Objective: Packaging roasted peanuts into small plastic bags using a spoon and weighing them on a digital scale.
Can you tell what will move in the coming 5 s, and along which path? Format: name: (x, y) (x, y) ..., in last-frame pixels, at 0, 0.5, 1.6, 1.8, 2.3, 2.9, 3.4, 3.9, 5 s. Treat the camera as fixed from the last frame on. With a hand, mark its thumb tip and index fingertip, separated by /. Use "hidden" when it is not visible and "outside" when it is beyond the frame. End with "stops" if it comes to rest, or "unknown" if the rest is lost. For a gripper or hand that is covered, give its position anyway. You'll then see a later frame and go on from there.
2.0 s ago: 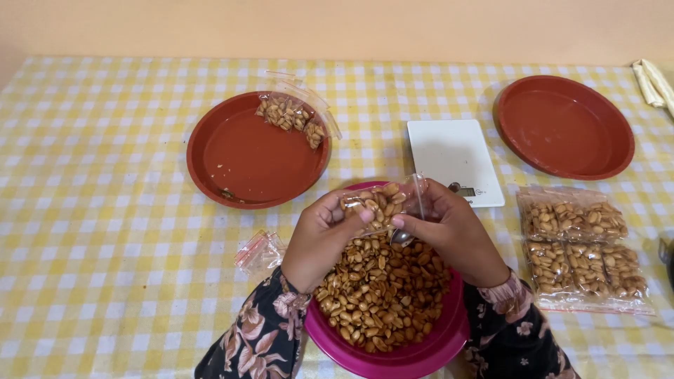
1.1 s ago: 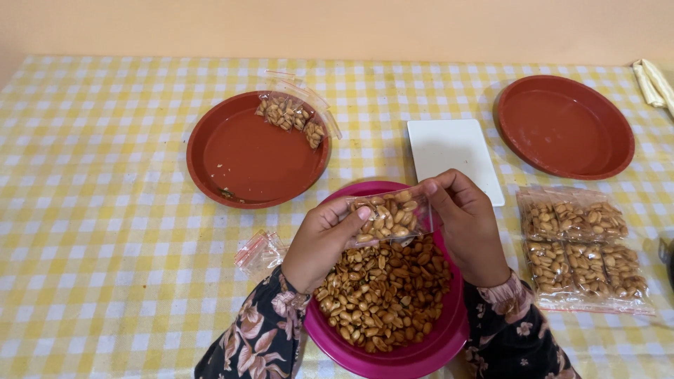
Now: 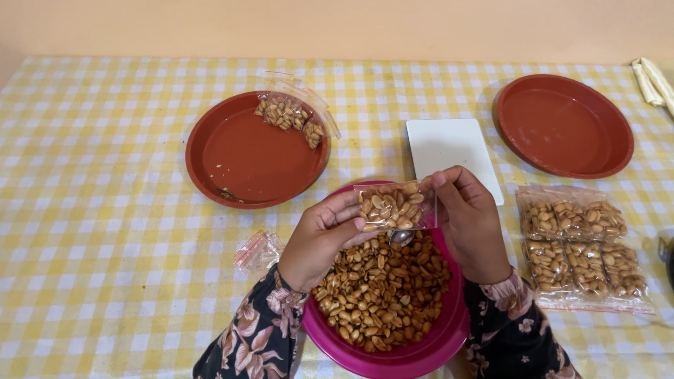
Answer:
left hand: (365, 220)/(370, 191) (360, 206)/(364, 198) (356, 199)/(360, 203) (358, 199)/(362, 202) (367, 208)/(369, 206) (364, 204)/(360, 204) (372, 218)/(365, 195) (368, 219)/(360, 191) (381, 225)/(362, 182)
right hand: (443, 171)/(436, 189) (435, 175)/(418, 186) (421, 185)/(419, 198) (426, 185)/(422, 194) (424, 187)/(424, 200) (431, 180)/(429, 196) (428, 181)/(423, 197) (425, 182)/(419, 191) (386, 224)/(393, 194)

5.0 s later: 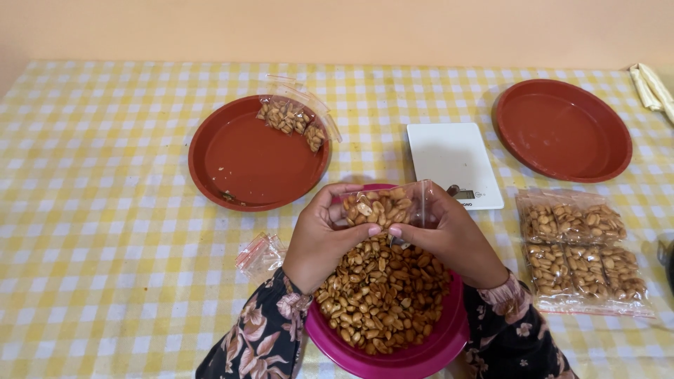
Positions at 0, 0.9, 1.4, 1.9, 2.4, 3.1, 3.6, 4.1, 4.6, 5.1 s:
full clear zip bag of peanuts: (383, 207) (385, 215) (388, 224) (392, 225) (390, 210) (444, 218) (655, 298) (565, 276) (558, 271) (573, 279)
left hand: (382, 228)/(364, 185) (382, 218)/(380, 202) (383, 223)/(382, 218) (375, 216)/(385, 208) (372, 211)/(363, 190) (361, 206)/(362, 185) (356, 212)/(360, 195) stops
right hand: (387, 227)/(394, 198) (395, 227)/(397, 208) (396, 224)/(397, 210) (402, 215)/(403, 208) (406, 204)/(406, 202) (433, 205)/(437, 201) (668, 296)/(660, 286) (574, 264)/(574, 255) (561, 259)/(563, 257) (555, 263)/(558, 254)

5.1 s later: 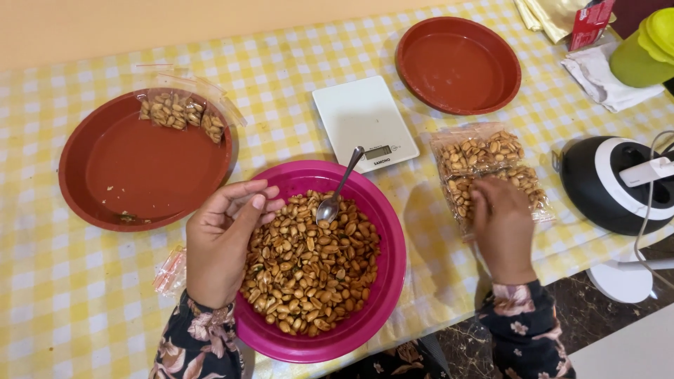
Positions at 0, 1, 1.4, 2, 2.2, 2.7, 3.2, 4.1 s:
partly filled clear zip bag of peanuts: (174, 106) (174, 106) (174, 106) (169, 105) (170, 104) (158, 109) (294, 187) (437, 103)
left hand: (261, 198)/(265, 183) (259, 197)/(265, 182) (254, 196)/(261, 182) (207, 140)/(193, 117) (207, 128)/(187, 111) (159, 126)/(133, 106) (299, 211)/(260, 156) (207, 196)/(193, 168)
right hand: (472, 195)/(473, 187) (413, 161)/(399, 150) (351, 157)/(335, 151) (353, 155)/(329, 154) (353, 155)/(329, 153) (357, 155)/(333, 151) (376, 184)/(355, 134) (448, 107)/(451, 104)

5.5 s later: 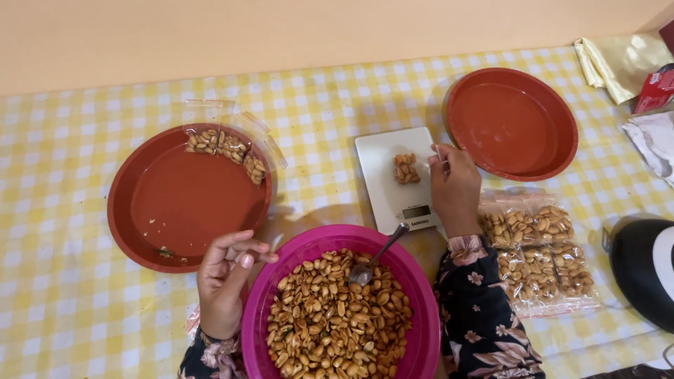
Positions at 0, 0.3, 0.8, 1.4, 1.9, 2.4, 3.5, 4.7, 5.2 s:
partly filled clear zip bag of peanuts: (411, 167) (413, 167) (413, 167) (413, 167) (413, 167) (413, 169) (325, 318) (321, 318) (328, 348)
left hand: (250, 256)/(252, 235) (247, 258)/(250, 236) (247, 257)/(251, 235) (245, 259)/(249, 238) (246, 260)/(250, 238) (246, 261)/(251, 239) (322, 322)/(328, 300) (315, 313)/(319, 319) (327, 338)/(327, 351)
right hand: (435, 158)/(435, 148) (466, 148)/(464, 140) (471, 149)/(464, 143) (472, 154)/(461, 149) (466, 157)/(459, 152) (450, 160)/(453, 155) (322, 321)/(332, 328) (322, 315)/(324, 314) (329, 344)/(334, 344)

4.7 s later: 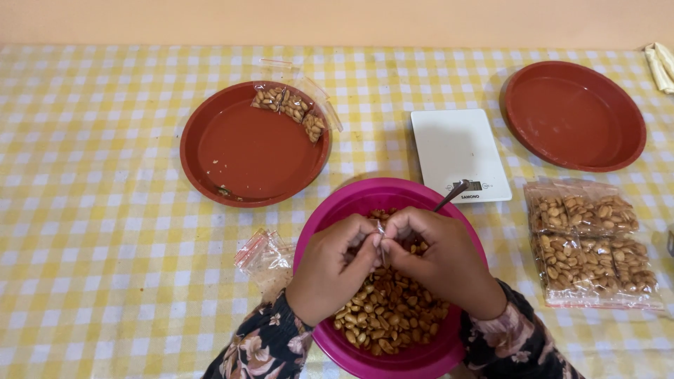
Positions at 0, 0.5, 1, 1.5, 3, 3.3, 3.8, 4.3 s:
partly filled clear zip bag of peanuts: (381, 244) (391, 267) (393, 273) (387, 257) (376, 248) (377, 254) (378, 238) (336, 224)
small metal spoon: (445, 201) (445, 201) (445, 201) (445, 201) (445, 201) (445, 201) (445, 201) (435, 211)
left hand: (376, 240)/(377, 248) (388, 262)/(386, 275) (389, 267)/(385, 281) (375, 262)/(370, 274) (402, 275)/(374, 191) (400, 277)/(395, 221) (388, 250)/(400, 228) (320, 216)/(352, 203)
right hand: (382, 244)/(383, 244) (392, 264)/(395, 267) (395, 268)/(398, 272) (391, 249)/(398, 253) (407, 240)/(379, 247) (397, 253)/(376, 249) (400, 243)/(379, 232) (450, 172)/(449, 174)

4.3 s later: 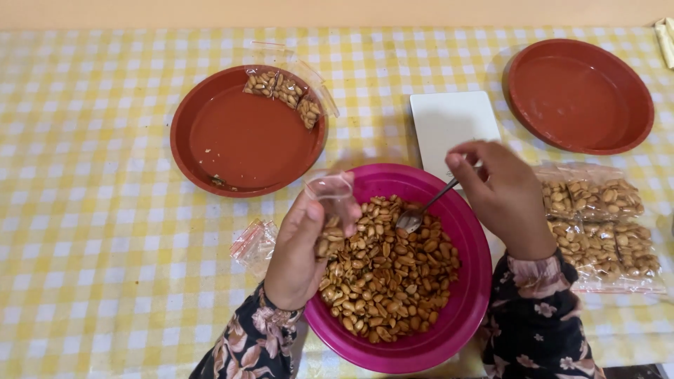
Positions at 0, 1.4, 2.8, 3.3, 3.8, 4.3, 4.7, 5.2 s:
partly filled clear zip bag of peanuts: (333, 214) (334, 209) (333, 213) (331, 212) (332, 212) (329, 210) (345, 212) (362, 219)
small metal spoon: (435, 198) (421, 192) (391, 206) (403, 199) (396, 206) (397, 206) (436, 173) (419, 184)
left hand: (315, 205)/(349, 191) (320, 206)/(343, 172) (315, 207)/(341, 170) (311, 207)/(341, 172) (311, 207)/(342, 171) (306, 201)/(336, 167) (332, 202)/(352, 172) (355, 221)/(366, 194)
right hand: (452, 157)/(450, 160) (411, 189)/(412, 211) (421, 173)/(407, 196) (434, 163)/(420, 186) (423, 172)/(412, 193) (429, 167)/(417, 192) (512, 149)/(485, 167) (508, 194)/(480, 189)

